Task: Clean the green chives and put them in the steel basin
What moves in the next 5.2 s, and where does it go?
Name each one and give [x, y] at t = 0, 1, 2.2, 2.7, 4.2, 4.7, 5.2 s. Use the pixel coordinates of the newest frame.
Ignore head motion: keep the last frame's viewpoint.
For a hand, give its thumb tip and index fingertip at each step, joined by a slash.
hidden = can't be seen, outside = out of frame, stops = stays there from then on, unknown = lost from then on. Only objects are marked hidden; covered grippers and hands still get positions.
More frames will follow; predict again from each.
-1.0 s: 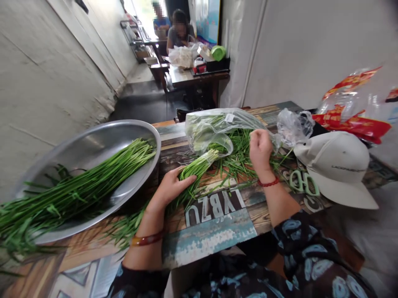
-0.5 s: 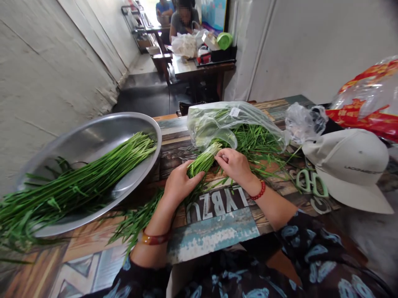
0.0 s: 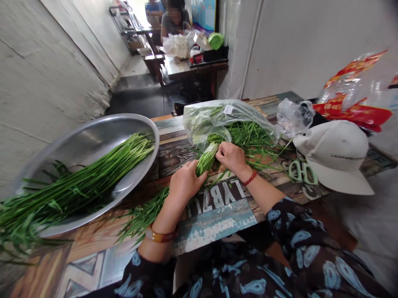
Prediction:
large bunch of green chives: [174, 190] [175, 187] [178, 181] [174, 183] [176, 180] [168, 185] [170, 185]
left hand: [205, 172]/[200, 166] [203, 176]/[207, 162] [219, 169]/[212, 149] [205, 161]/[201, 150] [203, 171]/[197, 164] [200, 175]/[198, 166] [202, 176]/[201, 165]
right hand: [221, 151]/[220, 153] [221, 158]/[222, 163] [218, 152]/[217, 154] [215, 151]/[214, 153] [220, 144]/[217, 146] [216, 158]/[215, 160] [221, 151]/[219, 151]

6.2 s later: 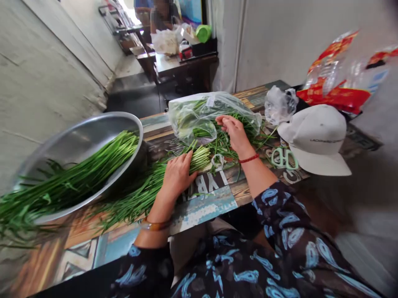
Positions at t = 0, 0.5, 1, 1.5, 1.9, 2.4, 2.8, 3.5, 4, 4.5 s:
large bunch of green chives: [159, 182] [149, 188] [153, 188] [153, 188] [153, 188] [158, 184] [167, 172] [169, 165] [169, 170] [166, 168]
left hand: [196, 171]/[193, 152] [185, 164]/[183, 152] [158, 195]/[163, 182] [178, 205]/[181, 195] [170, 197]/[175, 192] [164, 196]/[159, 178] [161, 179]/[162, 162] [185, 160]/[186, 153] [174, 159]/[181, 151] [170, 154]/[174, 149]
right hand: [223, 121]/[217, 120] [212, 179]/[210, 182] [211, 214]/[197, 204] [223, 183]/[215, 175] [230, 176]/[223, 168] [188, 181]/[174, 160] [192, 169]/[182, 152] [204, 134]/[201, 134] [197, 160]/[202, 161] [198, 146]/[198, 150]

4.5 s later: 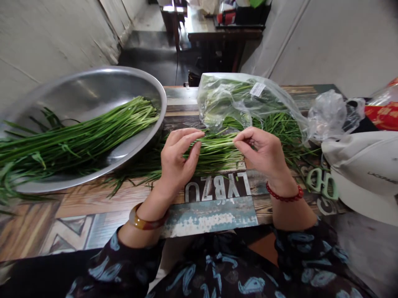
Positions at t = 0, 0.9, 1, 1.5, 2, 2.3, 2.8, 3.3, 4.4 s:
small handful of chive stalks: hidden [119, 143] [149, 164] [188, 158] [187, 154] [192, 160] [185, 151] [182, 156] [193, 160]
left hand: [199, 141]/[205, 135] [109, 132]/[135, 145] [166, 142]/[175, 154] [210, 151]/[211, 161] [207, 146]/[207, 156] [212, 151]/[212, 160] [202, 140]/[204, 149] [204, 143]/[206, 147] [211, 155]/[212, 162]
right hand: [237, 141]/[235, 145] [209, 161]/[203, 157] [209, 157]/[202, 154] [216, 151]/[215, 150] [246, 129]/[241, 144] [222, 150]/[224, 144] [232, 149]/[234, 154] [228, 153]/[227, 157] [225, 144]/[225, 147]

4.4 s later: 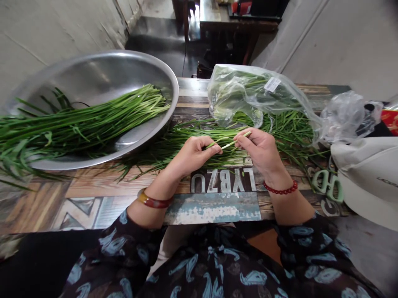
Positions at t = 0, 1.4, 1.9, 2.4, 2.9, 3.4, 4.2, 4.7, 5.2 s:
small handful of chive stalks: [202, 151] [202, 153] [203, 151] [202, 150] [204, 146] [196, 141] [210, 157] [139, 127] [147, 135]
left hand: [221, 147]/[221, 155] [222, 150]/[218, 159] [221, 148]/[218, 157] [221, 148]/[220, 156] [217, 142]/[217, 147] [213, 132]/[213, 137] [233, 155]/[222, 166] [117, 102]/[137, 125] [139, 134]/[156, 150]
right hand: [237, 138]/[235, 141] [256, 125]/[248, 129] [249, 126]/[246, 133] [239, 132]/[238, 136] [244, 147]/[242, 150] [258, 135]/[255, 136] [246, 134]/[247, 140] [256, 126]/[250, 137] [239, 151]/[238, 152]

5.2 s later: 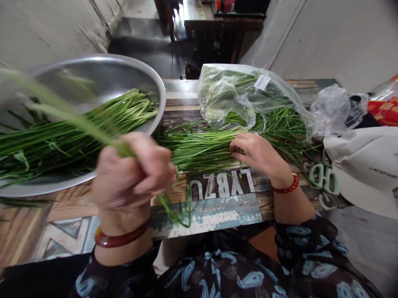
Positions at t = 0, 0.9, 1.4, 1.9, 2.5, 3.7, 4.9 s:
small handful of chive stalks: [127, 153] [199, 163] [194, 161] [170, 150] [199, 165] [201, 165] [194, 161]
left hand: [115, 155]/[141, 167] [223, 154]/[218, 168] [217, 149]/[212, 164] [180, 126]/[184, 133] [220, 151]/[221, 159] [223, 155]/[220, 167] [213, 142]/[209, 151]
right hand: [234, 153]/[233, 154] [249, 128]/[250, 138] [255, 124]/[248, 134] [238, 147]/[239, 149] [232, 147]/[232, 154] [239, 133]/[235, 135] [260, 115]/[252, 124]

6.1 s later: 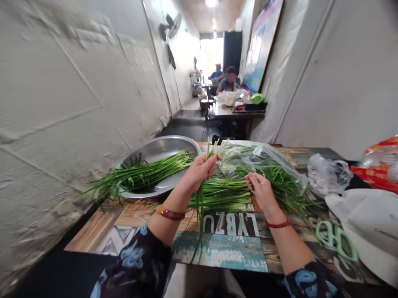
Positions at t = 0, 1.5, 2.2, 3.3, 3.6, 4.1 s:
small handful of chive stalks: [203, 172] [199, 188] [189, 185] [196, 203] [194, 205] [203, 209]
left hand: [220, 157]/[222, 162] [227, 171]/[219, 180] [215, 163]/[212, 174] [221, 195]/[219, 202] [217, 196]/[216, 204] [222, 201]/[215, 210]

